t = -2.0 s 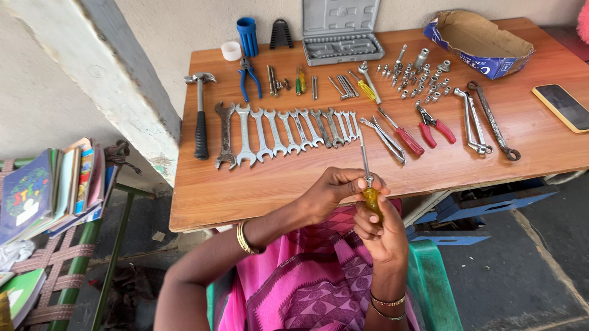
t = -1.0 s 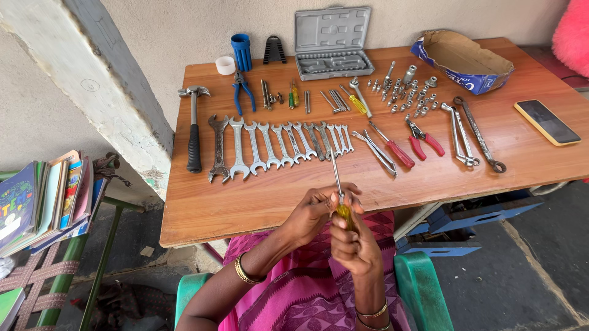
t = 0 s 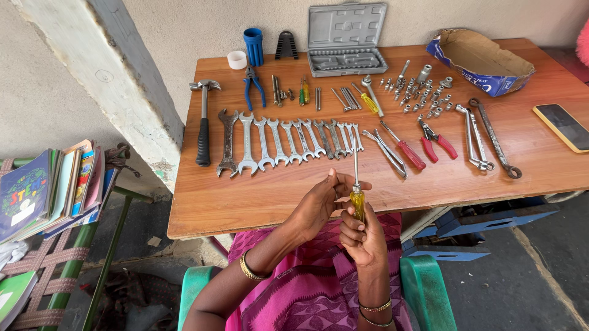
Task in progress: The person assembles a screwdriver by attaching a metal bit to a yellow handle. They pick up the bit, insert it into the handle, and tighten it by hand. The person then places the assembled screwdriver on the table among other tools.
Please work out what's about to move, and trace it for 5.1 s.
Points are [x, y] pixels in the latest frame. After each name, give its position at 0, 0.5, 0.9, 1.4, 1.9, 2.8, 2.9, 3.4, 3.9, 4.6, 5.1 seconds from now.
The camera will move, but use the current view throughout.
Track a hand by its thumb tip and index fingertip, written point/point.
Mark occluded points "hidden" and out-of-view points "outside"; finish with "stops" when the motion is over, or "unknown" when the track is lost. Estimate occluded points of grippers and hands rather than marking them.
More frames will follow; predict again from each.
yellow screwdriver handle: [358, 204] [355, 206] [353, 206] [347, 207] [353, 211] [388, 153] [388, 152] [383, 154] [379, 152] [396, 153] [400, 156]
long metal screwdriver bit: [355, 166] [351, 168] [348, 168] [337, 159] [252, 87] [342, 98] [342, 98] [333, 95] stops
left hand: [328, 166]/[358, 186] [325, 171]/[362, 191] [330, 171]/[363, 190] [342, 173]/[348, 178] [258, 92]/[268, 94] [339, 97]/[330, 95] [339, 98]/[332, 95] [318, 77]/[312, 77] [316, 85]/[312, 85] [387, 141]/[396, 135] [394, 152]/[405, 143]
right hand: [366, 201]/[353, 211] [364, 202]/[348, 212] [362, 203]/[347, 212] [358, 203]/[341, 214] [363, 206]/[347, 217] [395, 150]/[380, 154] [395, 150]/[381, 154] [389, 153]/[378, 155] [386, 151]/[374, 154] [392, 156]/[393, 153] [396, 161]/[400, 152]

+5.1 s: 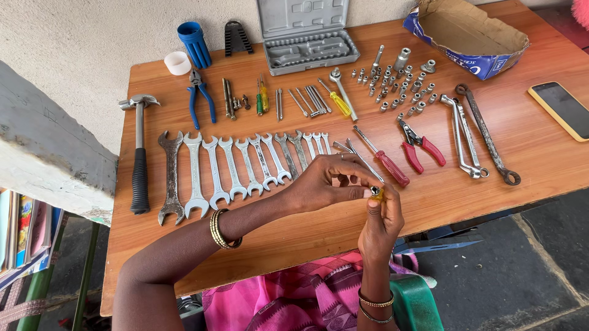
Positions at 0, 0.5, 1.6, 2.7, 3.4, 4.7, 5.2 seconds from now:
yellow screwdriver handle: [376, 195] [375, 198] [377, 207] [380, 205] [380, 206] [369, 204] [368, 204]
left hand: [367, 196]/[380, 184] [370, 201]/[381, 189] [378, 224]/[389, 199] [376, 224]/[388, 188] [380, 224]/[391, 198] [381, 221]/[383, 206] [382, 223]/[378, 205]
right hand: [373, 198]/[377, 183] [372, 201]/[373, 184] [386, 214]/[376, 195] [387, 211]/[378, 192] [387, 211]/[377, 195] [376, 211]/[373, 194] [379, 210]/[370, 194]

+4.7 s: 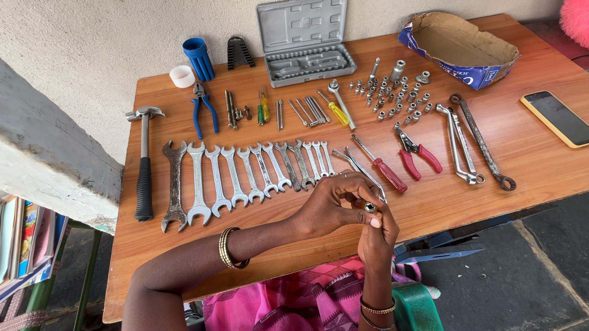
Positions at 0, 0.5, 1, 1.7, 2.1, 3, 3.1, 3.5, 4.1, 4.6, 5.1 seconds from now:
yellow screwdriver handle: [366, 207] [365, 206] [366, 206] [371, 207] [379, 214] [380, 212] [381, 213] [381, 213] [382, 204] [366, 188] [365, 189]
left hand: [377, 221]/[379, 207] [378, 224]/[374, 206] [379, 222]/[374, 205] [380, 223]/[387, 206] [380, 222]/[398, 210] [380, 220]/[397, 194] [376, 214]/[385, 176] [380, 217]/[394, 197] [302, 112]/[304, 109] [282, 104]/[279, 100] [288, 110]/[280, 100]
right hand: [374, 215]/[371, 198] [377, 214]/[369, 198] [375, 213]/[369, 198] [378, 215]/[368, 203] [385, 219]/[373, 207] [398, 214]/[377, 203] [399, 214]/[379, 202] [398, 214]/[378, 203] [398, 205]/[374, 198] [369, 193]/[358, 185] [367, 193]/[358, 185]

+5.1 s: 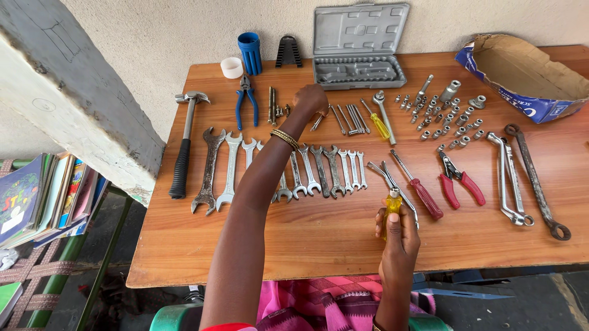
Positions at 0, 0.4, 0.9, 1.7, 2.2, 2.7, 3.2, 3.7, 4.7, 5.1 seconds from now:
yellow screwdriver handle: [392, 208] [390, 207] [390, 213] [387, 212] [385, 212] [378, 211] [377, 214] [363, 216] [379, 214] [379, 224]
slim metal screwdriver bit: [319, 120] [344, 112] [368, 233] [365, 215] [360, 223] [347, 227] [337, 231] [314, 235] [317, 246] [341, 244]
left hand: [324, 114]/[317, 103] [342, 103]/[344, 101] [358, 190]/[370, 186] [358, 193]/[371, 188] [358, 192]/[369, 187] [353, 187]/[350, 185] [356, 188]/[348, 188] [335, 198]/[337, 197] [359, 182]/[356, 178] [373, 182]/[388, 173]
right hand: [394, 213]/[385, 202] [391, 214]/[384, 204] [386, 215]/[389, 201] [383, 216]/[388, 201] [380, 215]/[384, 203] [378, 216]/[383, 205] [375, 217]/[380, 205] [365, 223]/[370, 209] [380, 217]/[379, 204] [386, 223]/[369, 213]

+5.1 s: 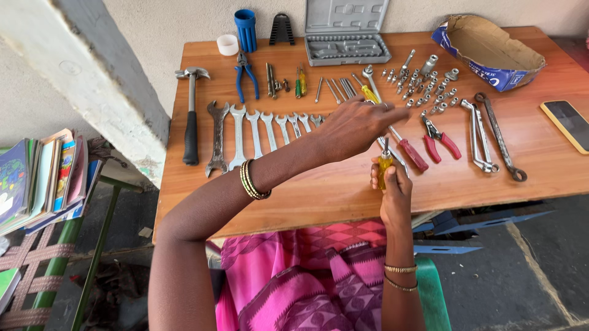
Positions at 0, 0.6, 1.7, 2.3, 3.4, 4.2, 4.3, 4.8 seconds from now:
yellow screwdriver handle: [386, 169] [355, 167] [349, 167] [347, 165] [351, 167] [349, 170] [350, 172] [345, 159]
slim metal screwdriver bit: [387, 142] [363, 117] [346, 125] [340, 124] [348, 126] [345, 125] [345, 123] [323, 108]
left hand: [385, 126]/[398, 116] [351, 144]/[358, 137] [339, 135]/[343, 147] [337, 138]/[346, 144] [348, 151]/[350, 149] [348, 150]/[354, 155] [347, 150]/[353, 155] [334, 133]/[339, 138]
right hand: [392, 166]/[376, 161] [368, 160]/[350, 159] [360, 165]/[349, 152] [355, 165]/[346, 151] [361, 166]/[343, 165] [360, 165]/[345, 158] [361, 165]/[347, 153] [342, 170]/[346, 165]

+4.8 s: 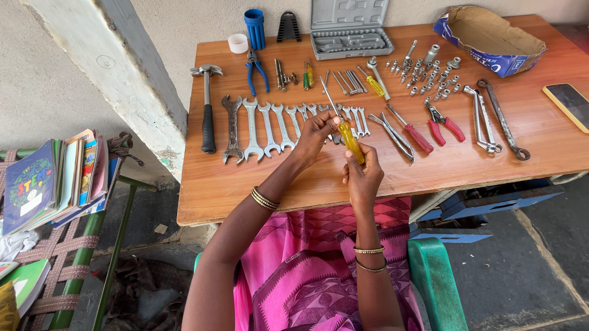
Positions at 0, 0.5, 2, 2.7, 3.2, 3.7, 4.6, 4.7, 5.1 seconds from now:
slim metal screwdriver bit: [329, 96] [333, 97] [347, 117] [334, 109] [345, 101] stops
left hand: [339, 118]/[344, 124] [341, 122]/[348, 124] [350, 140]/[361, 134] [335, 117]/[340, 121] [345, 126]/[359, 123] [346, 135]/[353, 122] [349, 141]/[352, 120] stops
right hand: [348, 152]/[352, 148] [365, 147]/[344, 154] [352, 156]/[356, 148] [349, 155]/[349, 148] [355, 151]/[350, 147] stops

